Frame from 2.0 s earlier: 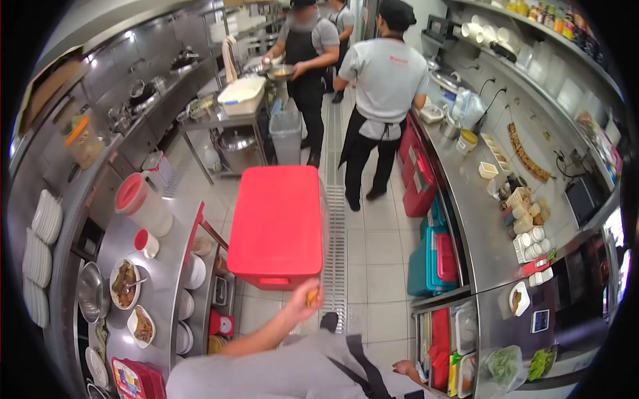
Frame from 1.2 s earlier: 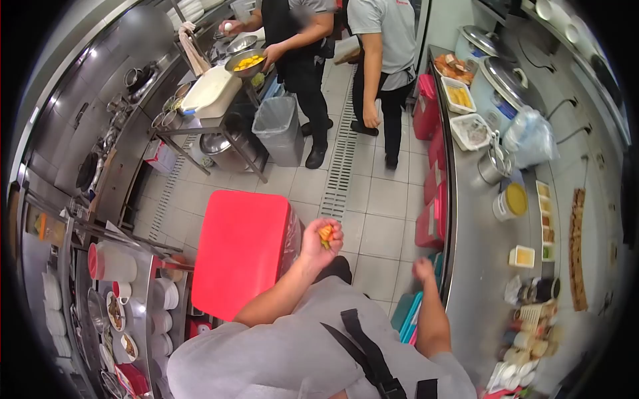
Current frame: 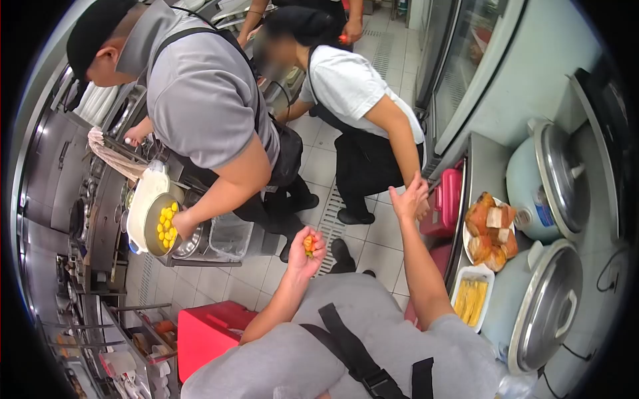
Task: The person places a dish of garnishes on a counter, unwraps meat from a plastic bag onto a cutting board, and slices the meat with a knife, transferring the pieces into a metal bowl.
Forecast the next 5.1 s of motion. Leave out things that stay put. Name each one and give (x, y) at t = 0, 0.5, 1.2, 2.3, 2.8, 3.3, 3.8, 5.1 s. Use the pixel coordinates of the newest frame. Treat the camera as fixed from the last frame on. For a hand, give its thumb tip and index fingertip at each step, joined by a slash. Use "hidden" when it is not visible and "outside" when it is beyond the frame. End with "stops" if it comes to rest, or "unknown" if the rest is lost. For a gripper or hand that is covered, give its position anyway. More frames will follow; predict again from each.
handful of small chili peppers: (310, 245) (315, 188) (330, 209) hidden (295, 79) (253, 30) (255, 12) hidden
left hand: (305, 226)/(311, 234) (312, 173)/(317, 178) (323, 193)/(332, 202) (348, 182)/(350, 177) (282, 78)/(290, 76) (244, 33)/(247, 26) (247, 13)/(250, 9) outside
right hand: (395, 185)/(416, 170) (377, 174)/(380, 174) (403, 155)/(407, 153) (375, 134)/(374, 133) (408, 97)/(411, 100) (386, 92)/(388, 95) (388, 94)/(389, 97) (370, 91)/(371, 94)

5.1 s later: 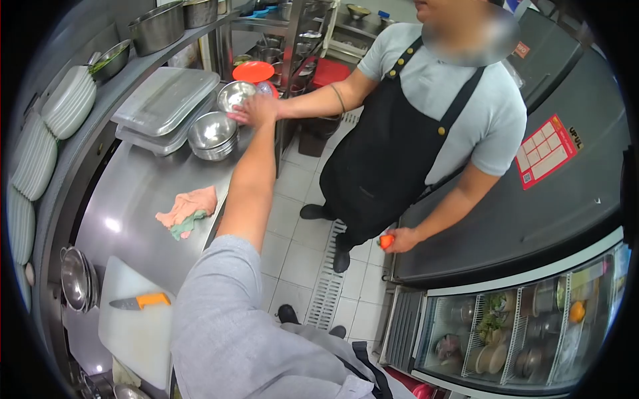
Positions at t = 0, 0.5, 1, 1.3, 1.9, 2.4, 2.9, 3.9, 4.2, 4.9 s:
left hand: (264, 96)/(258, 98) (290, 241)/(282, 233) (314, 388)/(312, 387) outside outside outside unknown
right hand: (365, 340)/(364, 338) (371, 324)/(369, 321) (344, 268)/(344, 267) (334, 350)/(338, 349) outside outside outside outside unknown

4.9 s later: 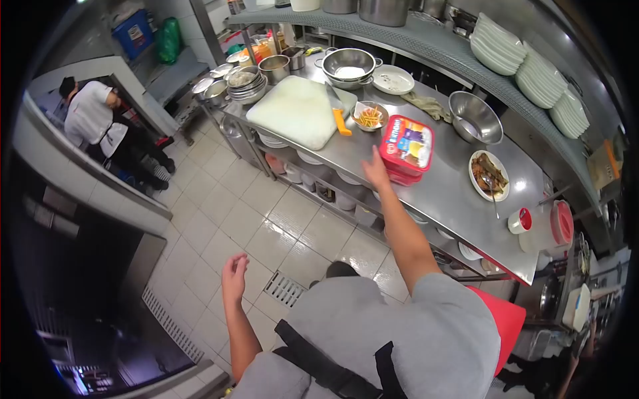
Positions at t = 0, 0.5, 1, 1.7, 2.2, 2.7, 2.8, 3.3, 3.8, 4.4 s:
metal dish of vegetable strip garnishes: (369, 117) (363, 109) (220, 84) (165, 69) (180, 54) (219, 28) (224, 20) (271, 8) outside outside
left hand: (242, 258)/(244, 255) (216, 185)/(219, 185) (171, 124)/(172, 124) (165, 82)/(167, 80) (181, 60)/(181, 58) (219, 34)/(220, 32) (224, 24)/(225, 22) (267, 11)/(266, 13) (297, 0)/(297, 1) outside
right hand: (359, 162)/(372, 148) (379, 123)/(381, 125) (241, 90)/(243, 92) (181, 75)/(183, 75) (189, 61)/(190, 62) (224, 35)/(225, 35) (230, 28)/(231, 28) (274, 13)/(274, 13) outside (317, 0)/(316, 1)

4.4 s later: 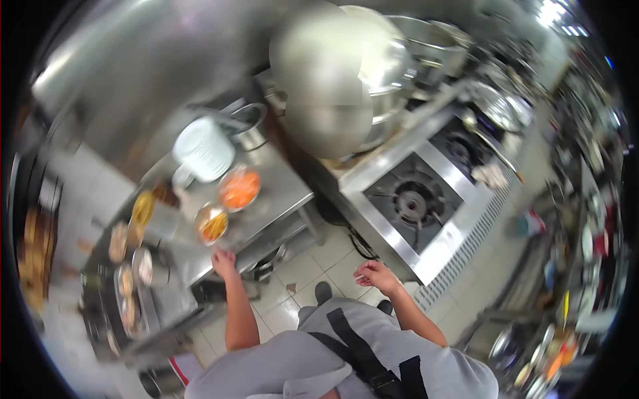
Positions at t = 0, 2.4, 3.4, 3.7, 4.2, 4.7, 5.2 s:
clear plastic bag: hidden (585, 344) hidden (594, 309) (592, 300) (592, 305) (592, 314)
large knife with orange handle: (592, 286) (592, 286) (592, 286) (592, 286) (597, 291) (596, 301) (594, 311)
right hand: (360, 269)/(359, 271) outside (585, 328)/(584, 326) (596, 295)/(597, 291) (599, 291)/(598, 289) (599, 299)/(597, 301) (597, 307)/(595, 309)

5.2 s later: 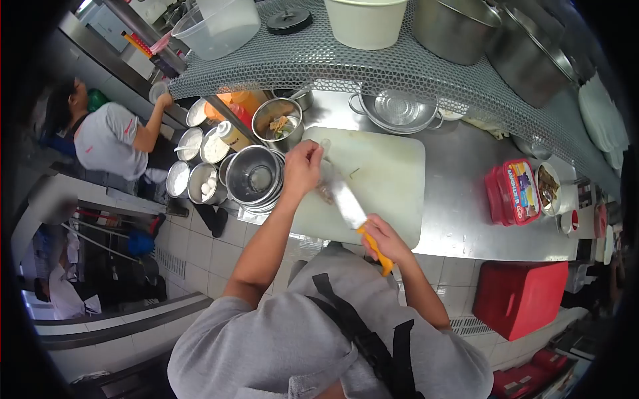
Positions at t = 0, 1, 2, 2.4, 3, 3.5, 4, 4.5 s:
clear plastic bag: (326, 175) (331, 171) (279, 124) stops
portion of meat chunks: (326, 192) (335, 178) (327, 161) (327, 161) (327, 161) (330, 162) (346, 162) (346, 162)
large knife with orange handle: (350, 208) (392, 179) (388, 176) (388, 171) (416, 202) (417, 203) stops
left hand: (321, 152)/(319, 155) (317, 171)/(312, 172) (274, 124)/(272, 122) (362, 168)/(366, 162) (359, 170)/(355, 167) (314, 162)/(313, 158) (321, 181)/(319, 179) (276, 131)/(275, 124)
right hand: (368, 222)/(362, 222) (342, 180)/(346, 168) (389, 195)/(391, 188) (401, 203)/(407, 194) (434, 219)/(431, 218) (438, 223)/(434, 221) (435, 225)/(431, 223) (426, 227)/(430, 229)

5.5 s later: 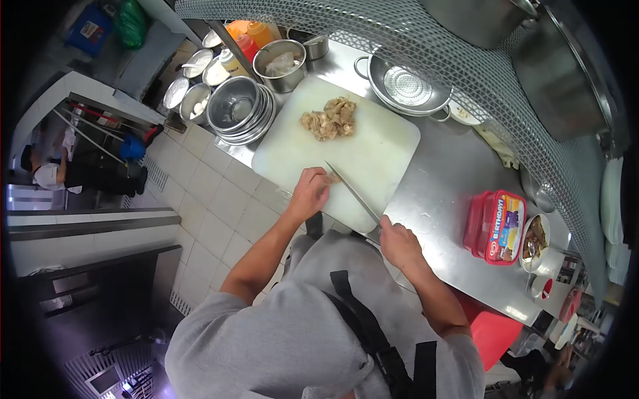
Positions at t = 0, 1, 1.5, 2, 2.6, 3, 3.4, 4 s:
large knife with orange handle: (361, 201) (352, 188) (350, 197) (351, 186) (365, 206) (362, 203) (358, 209) (349, 185)
left hand: (326, 188)/(331, 182) (327, 185)/(329, 179) (327, 184)/(328, 180) (327, 184)/(330, 177) (341, 188)/(345, 172) (336, 187)/(336, 172) (336, 183)/(337, 176) (325, 181)/(330, 169)
right hand: (385, 235)/(387, 227) (377, 219)/(378, 213) (382, 231)/(381, 225) (376, 223)/(377, 217) (382, 243)/(383, 238) (377, 241)/(382, 237) (377, 246)/(378, 240) (368, 222)/(367, 215)

